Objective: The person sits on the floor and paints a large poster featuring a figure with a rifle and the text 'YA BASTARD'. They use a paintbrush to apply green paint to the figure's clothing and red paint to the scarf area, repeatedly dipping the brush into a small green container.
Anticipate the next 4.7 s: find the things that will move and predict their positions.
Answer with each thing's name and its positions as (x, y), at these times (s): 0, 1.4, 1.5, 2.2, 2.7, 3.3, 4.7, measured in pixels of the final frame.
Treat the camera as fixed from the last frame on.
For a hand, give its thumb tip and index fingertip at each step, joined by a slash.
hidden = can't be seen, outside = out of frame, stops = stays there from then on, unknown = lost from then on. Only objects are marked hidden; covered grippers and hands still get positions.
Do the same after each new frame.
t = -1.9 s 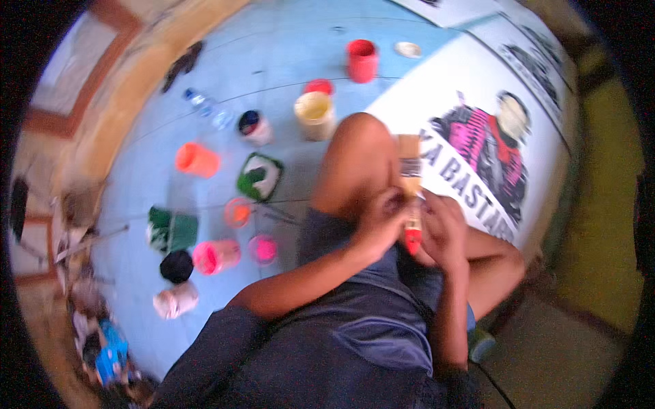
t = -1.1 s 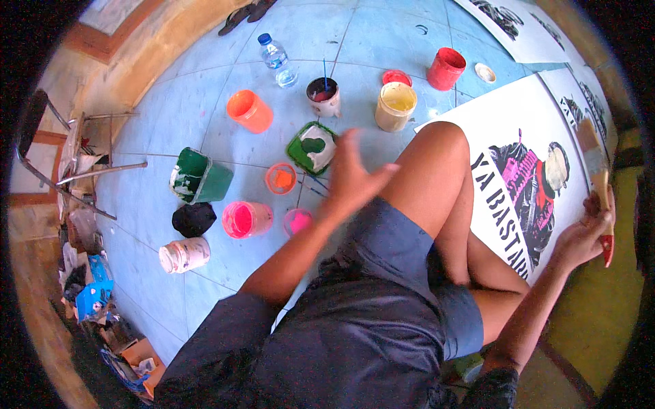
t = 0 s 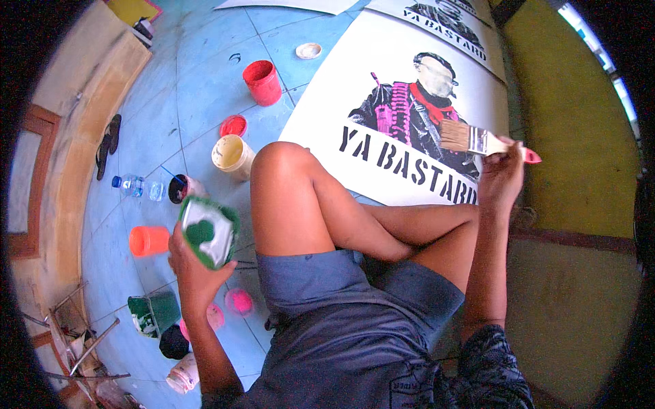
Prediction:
wide wooden paintbrush with red tip: (490, 144) (458, 139) (455, 137) (409, 98) (401, 107) (395, 111) (406, 95)
square green-rimmed paint container lid: (209, 232) (402, 148) (391, 148) (387, 166) stops
left hand: (229, 263)/(183, 221) (380, 183)/(397, 118) (375, 187)/(390, 121) (377, 203)/(391, 148) (382, 205)/(392, 152) (394, 207)/(391, 154) (396, 206)/(391, 160)
right hand: (520, 145)/(503, 139) (479, 132)/(463, 133) (476, 133)/(462, 132) (415, 94)/(408, 100) (408, 101)/(403, 109) (404, 101)/(399, 110) (413, 90)/(407, 98)

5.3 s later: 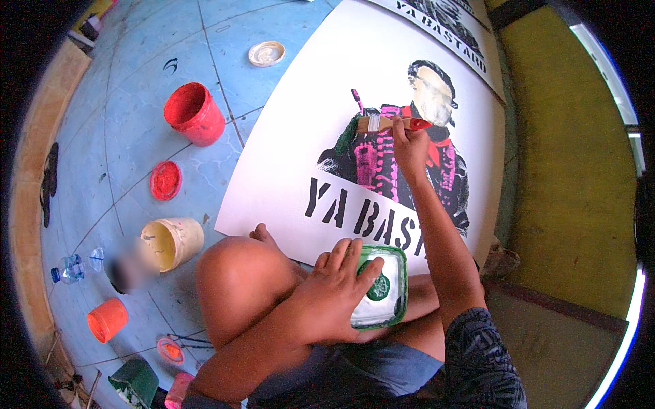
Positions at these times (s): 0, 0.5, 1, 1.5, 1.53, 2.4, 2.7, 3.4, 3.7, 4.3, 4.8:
wide wooden paintbrush with red tip: (392, 124) (389, 127) (381, 140) (382, 136) (386, 132) (392, 121) (378, 141) (372, 147) (353, 155) (345, 150) (355, 146)
right hand: (398, 118)/(393, 127) (392, 120)/(391, 132) (390, 131)/(384, 142) (391, 128)/(384, 139) (394, 126)/(386, 137) (400, 117)/(392, 127) (391, 129)/(383, 141) (379, 142)/(374, 146) (356, 158)/(352, 151) (349, 151)/(349, 146) (358, 143)/(358, 140)

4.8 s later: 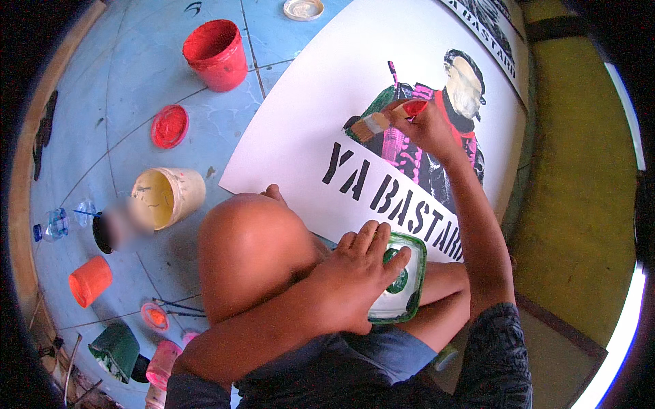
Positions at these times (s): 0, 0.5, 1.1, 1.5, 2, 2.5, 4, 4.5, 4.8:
wide wooden paintbrush with red tip: (388, 119) (383, 118) (377, 112) (384, 112) (407, 107) (408, 111) (391, 127) (390, 126) (393, 122)
right hand: (392, 116)/(391, 113) (386, 115)/(383, 113) (375, 113)/(376, 108) (386, 108)/(385, 107) (411, 102)/(408, 100) (416, 103)/(411, 103) (393, 129)/(388, 123) stops

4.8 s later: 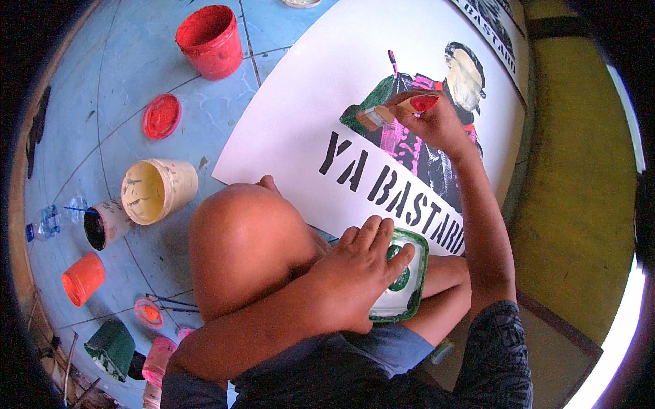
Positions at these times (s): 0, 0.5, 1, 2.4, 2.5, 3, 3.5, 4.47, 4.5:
wide wooden paintbrush with red tip: (395, 111) (381, 115) (384, 113) (405, 98) (417, 88) (427, 77) (431, 85) stops
right hand: (395, 114)/(393, 111) (380, 119)/(379, 109) (382, 118)/(380, 108) (406, 96)/(405, 93) (417, 86)/(415, 84) (431, 74)/(427, 75) (438, 78)/(435, 86) stops

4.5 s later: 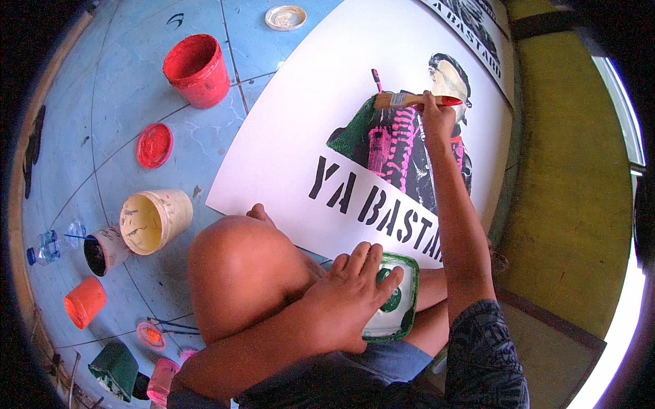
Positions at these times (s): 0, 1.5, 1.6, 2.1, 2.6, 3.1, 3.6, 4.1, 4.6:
wide wooden paintbrush with red tip: (416, 100) (420, 97) (426, 94) (412, 103) (414, 101) (412, 109) (411, 103) (409, 114) (412, 114)
right hand: (425, 95)/(421, 102) (427, 89)/(425, 98) (430, 89)/(428, 96) (415, 97)/(417, 110) (417, 94)/(418, 104) (415, 99)/(416, 107) (415, 95)/(415, 104) (413, 108)/(412, 112) (416, 106)/(416, 115)

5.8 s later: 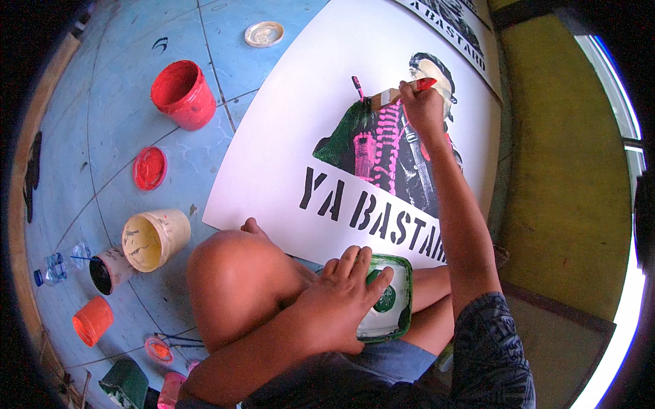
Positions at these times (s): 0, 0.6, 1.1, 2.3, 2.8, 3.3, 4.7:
wide wooden paintbrush with red tip: (400, 93) (400, 103) (400, 102) (406, 119) (398, 108) (398, 90) (400, 92)
right hand: (402, 85)/(407, 97) (400, 94)/(408, 108) (400, 96)/(405, 106) (408, 112)/(410, 119) (398, 96)/(405, 107) (398, 81)/(404, 92) (401, 81)/(408, 95)

